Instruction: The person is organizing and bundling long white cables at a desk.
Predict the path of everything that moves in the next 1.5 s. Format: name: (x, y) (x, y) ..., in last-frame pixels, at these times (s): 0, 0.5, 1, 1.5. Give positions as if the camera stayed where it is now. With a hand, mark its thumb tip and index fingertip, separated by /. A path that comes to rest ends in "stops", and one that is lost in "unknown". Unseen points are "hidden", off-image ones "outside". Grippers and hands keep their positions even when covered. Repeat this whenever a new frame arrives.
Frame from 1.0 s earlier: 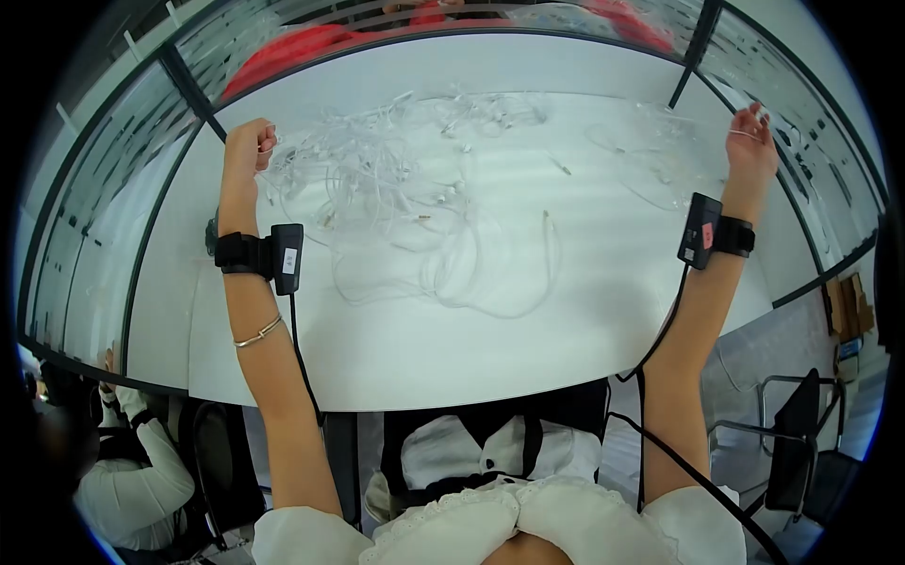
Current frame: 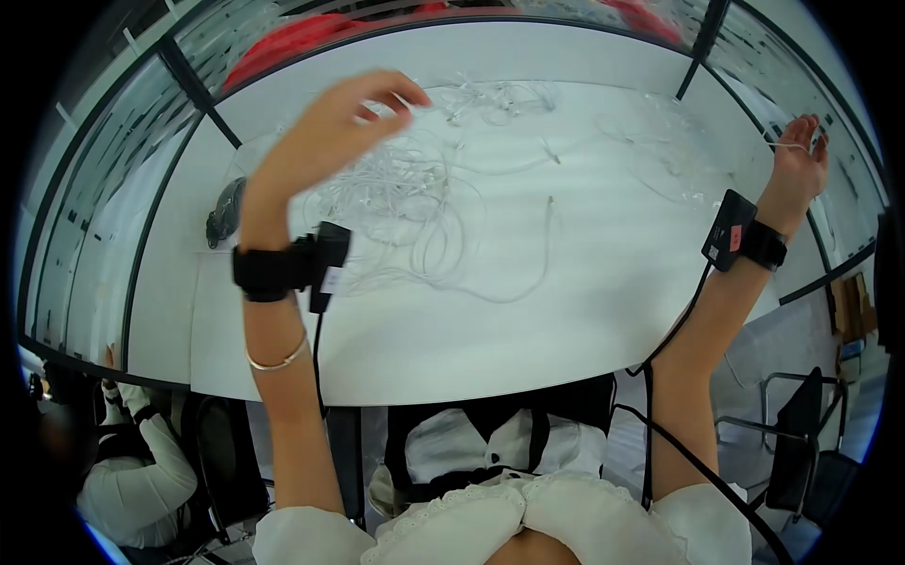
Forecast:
long white cable: (601, 141) (383, 84) (412, 50) (465, 24)
tangled bunch of white cables: (393, 201) (398, 177) (419, 175) (456, 171)
left hand: (409, 127)/(418, 105) (405, 79)/(406, 77) (408, 44)/(420, 31) (453, 103)/(446, 78)
right hand: (820, 148)/(818, 136) (784, 78)/(768, 57) (419, 81)/(422, 77) (467, 39)/(462, 36)

